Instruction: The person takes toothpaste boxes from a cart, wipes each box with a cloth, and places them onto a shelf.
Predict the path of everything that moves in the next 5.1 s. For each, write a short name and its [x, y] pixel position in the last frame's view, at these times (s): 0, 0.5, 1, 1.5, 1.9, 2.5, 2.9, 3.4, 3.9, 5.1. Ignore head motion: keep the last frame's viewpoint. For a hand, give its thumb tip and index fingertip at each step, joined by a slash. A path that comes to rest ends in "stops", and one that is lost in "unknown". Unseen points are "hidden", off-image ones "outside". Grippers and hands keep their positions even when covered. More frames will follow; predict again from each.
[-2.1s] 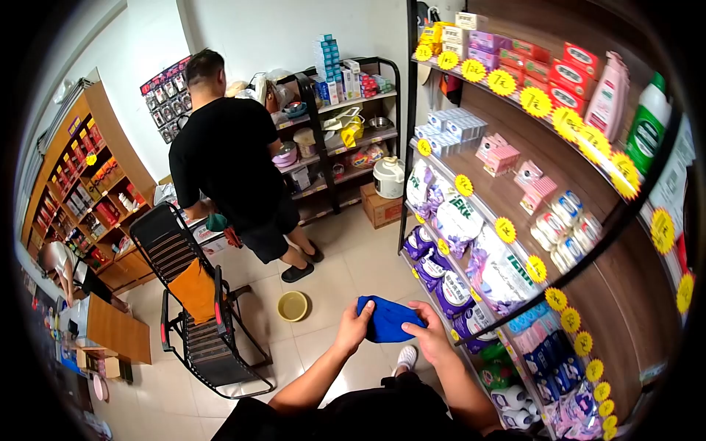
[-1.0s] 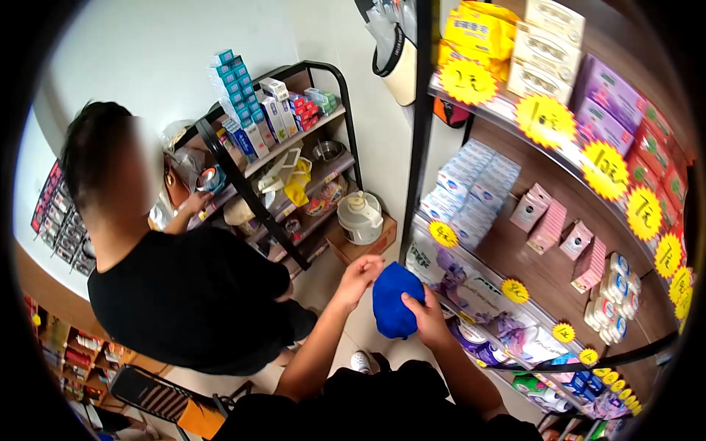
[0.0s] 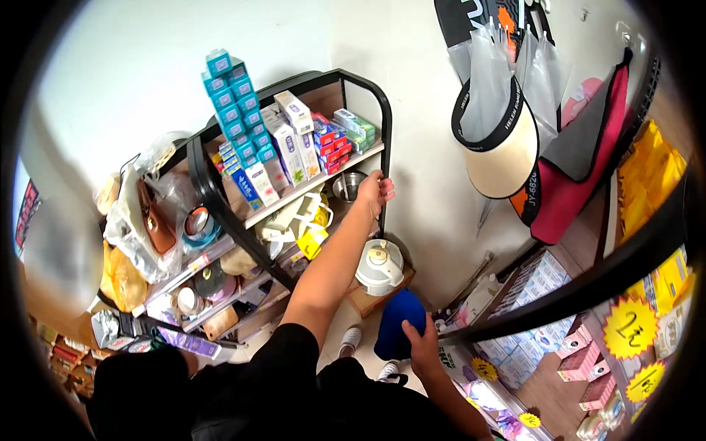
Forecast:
blue cloth: [399, 324] [383, 264] [380, 251] [401, 265] [398, 285] [429, 344] [403, 420] outside hidden hidden
green and white toothpaste box: [355, 122] [355, 122] [353, 122] [379, 160] [382, 245] [384, 354] [407, 409] outside hidden hidden
left hand: [380, 171]/[384, 175] [373, 123]/[384, 133] [365, 124]/[375, 132] [365, 181]/[372, 176] [370, 286]/[375, 247] [339, 382]/[382, 346] [356, 430]/[405, 401] outside unknown
right hand: [405, 321]/[409, 310] [387, 263]/[396, 257] [384, 250]/[393, 246] [417, 265]/[416, 258] [385, 304]/[398, 285] [409, 353]/[430, 341] [374, 424]/[402, 421] outside unknown

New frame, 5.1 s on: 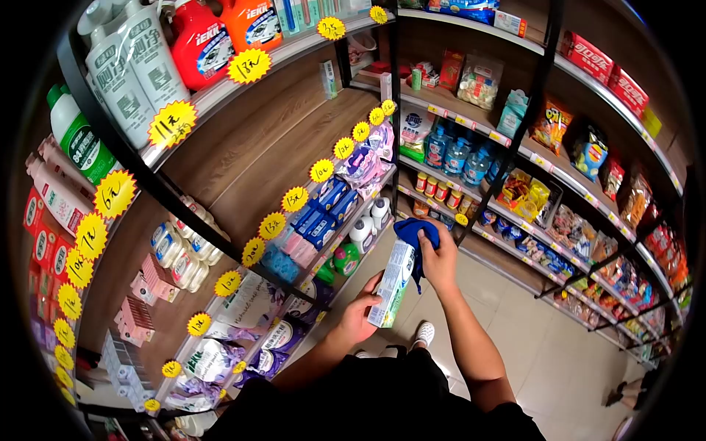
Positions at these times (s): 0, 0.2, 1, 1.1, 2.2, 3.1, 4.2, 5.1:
blue cloth: [416, 239] [430, 213] [468, 168] [463, 146] [409, 116] [420, 108] [433, 130] [412, 142]
green and white toothpaste box: [392, 283] [425, 252] [457, 186] [455, 180] [409, 144] [389, 96] [364, 78] [333, 81]
left hand: [377, 300]/[388, 272] [416, 262]/[413, 239] [453, 201]/[446, 185] [451, 190]/[444, 177] [413, 164]/[399, 147] [392, 106]/[389, 104] [371, 87]/[362, 81] [335, 91]/[327, 83]
right hand: [420, 234]/[423, 224] [440, 224]/[436, 210] [478, 185]/[470, 169] [473, 160]/[465, 145] [417, 121]/[410, 112] [424, 120]/[421, 106] [434, 123]/[431, 123] [413, 137]/[411, 136]

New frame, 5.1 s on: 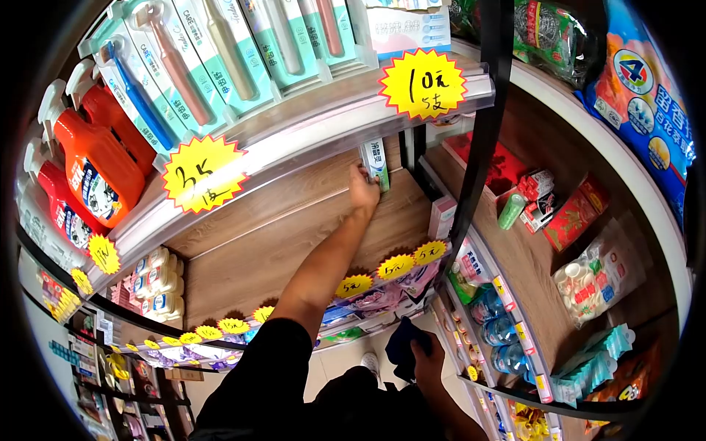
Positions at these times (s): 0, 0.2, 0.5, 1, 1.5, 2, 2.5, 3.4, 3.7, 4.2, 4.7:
blue cloth: [406, 347] [409, 345] [412, 344] [411, 342] [413, 345] [409, 351] [323, 418] outside [160, 436] [128, 404] [103, 376]
left hand: [374, 178]/[365, 162] [372, 177]/[363, 163] [371, 177]/[362, 162] [382, 169]/[358, 157] [382, 180]/[360, 168] [384, 265]/[385, 269] [318, 415]/[314, 407] outside outside/[155, 440] [127, 423]/[128, 423] [105, 399]/[106, 398]
right hand: [413, 341]/[417, 333] [415, 339]/[419, 332] [417, 338]/[421, 331] [416, 336]/[420, 329] [417, 340]/[421, 332] [416, 342]/[418, 333] [324, 415]/[326, 404] outside [150, 426]/[158, 432] [122, 395]/[125, 401] [100, 371]/[99, 366]

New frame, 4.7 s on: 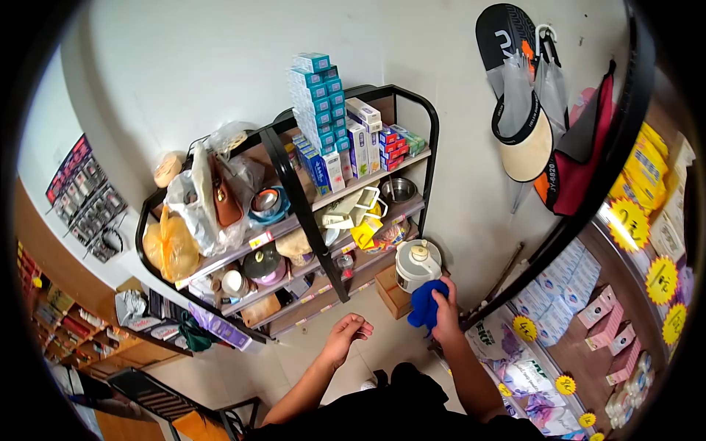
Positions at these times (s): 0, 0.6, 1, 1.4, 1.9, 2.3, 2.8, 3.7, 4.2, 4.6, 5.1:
blue cloth: [427, 303] [417, 175] [411, 170] [421, 168] [433, 199] [434, 211] [412, 242] outside outside outside hidden
green and white toothpaste box: [406, 140] [406, 140] [401, 139] [411, 138] [425, 161] [409, 176] [413, 245] outside outside hidden hidden
left hand: [359, 319]/[364, 323] [362, 226]/[366, 231] [370, 204]/[375, 209] [386, 192]/[390, 198] [426, 173]/[424, 172] [404, 188]/[415, 188] [398, 250]/[419, 250] [456, 437]/[476, 440] outside unknown
right hand: [435, 292]/[440, 278] [423, 155]/[423, 162] [412, 147]/[410, 158] [428, 150]/[424, 155] [443, 185]/[440, 188] [430, 210]/[454, 202] [408, 247]/[417, 233] outside outside outside unknown

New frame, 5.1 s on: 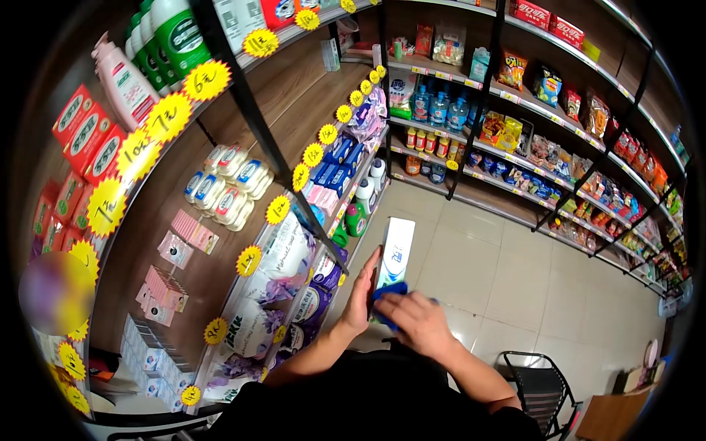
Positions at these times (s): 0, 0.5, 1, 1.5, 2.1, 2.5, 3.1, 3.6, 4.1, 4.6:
blue cloth: [389, 303] [472, 224] [490, 168] [461, 130] [457, 105] [449, 85] [460, 102] [436, 105] [409, 99] [424, 99]
green and white toothpaste box: [393, 265] [464, 207] [481, 171] [455, 119] [439, 96] [453, 110] [431, 98] [420, 96] [396, 97] [394, 105]
left hand: [364, 270]/[380, 248] [449, 205]/[451, 195] [470, 167]/[470, 158] [445, 118]/[446, 116] [441, 98]/[432, 99] [445, 105]/[438, 102] [435, 100]/[420, 99] [420, 101]/[412, 105] [395, 103]/[391, 106] [402, 110]/[388, 107]
right hand: [395, 324]/[381, 303] [475, 243]/[470, 222] [492, 181]/[488, 160] [466, 141]/[458, 127] [465, 115]/[455, 101] [454, 92]/[445, 80] [469, 108]/[460, 101] [441, 108]/[428, 97] [419, 106]/[404, 96] [430, 103]/[417, 96]

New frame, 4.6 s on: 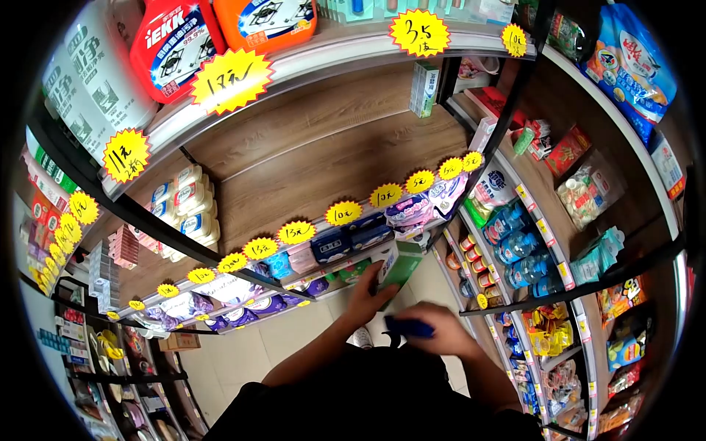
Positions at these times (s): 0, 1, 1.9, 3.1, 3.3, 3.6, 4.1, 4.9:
blue cloth: [408, 327] [499, 236] [489, 278] [467, 238] [476, 209] [459, 137] [450, 116] [438, 124]
green and white toothpaste box: [397, 268] [431, 255] [436, 223] [438, 106] [435, 107] [438, 98] [432, 89] [425, 93]
left hand: [395, 289]/[387, 264] [422, 252]/[423, 239] [416, 214]/[437, 203] [444, 118]/[440, 105] [437, 115]/[432, 103] [439, 106]/[433, 96] [434, 102]/[423, 89] [432, 112]/[418, 96]
right hand: [411, 337]/[400, 317] [499, 242]/[498, 221] [488, 274]/[477, 255] [462, 221]/[461, 212] [471, 192]/[468, 183] [457, 117]/[460, 109] [441, 96]/[443, 96] [426, 109]/[423, 106]

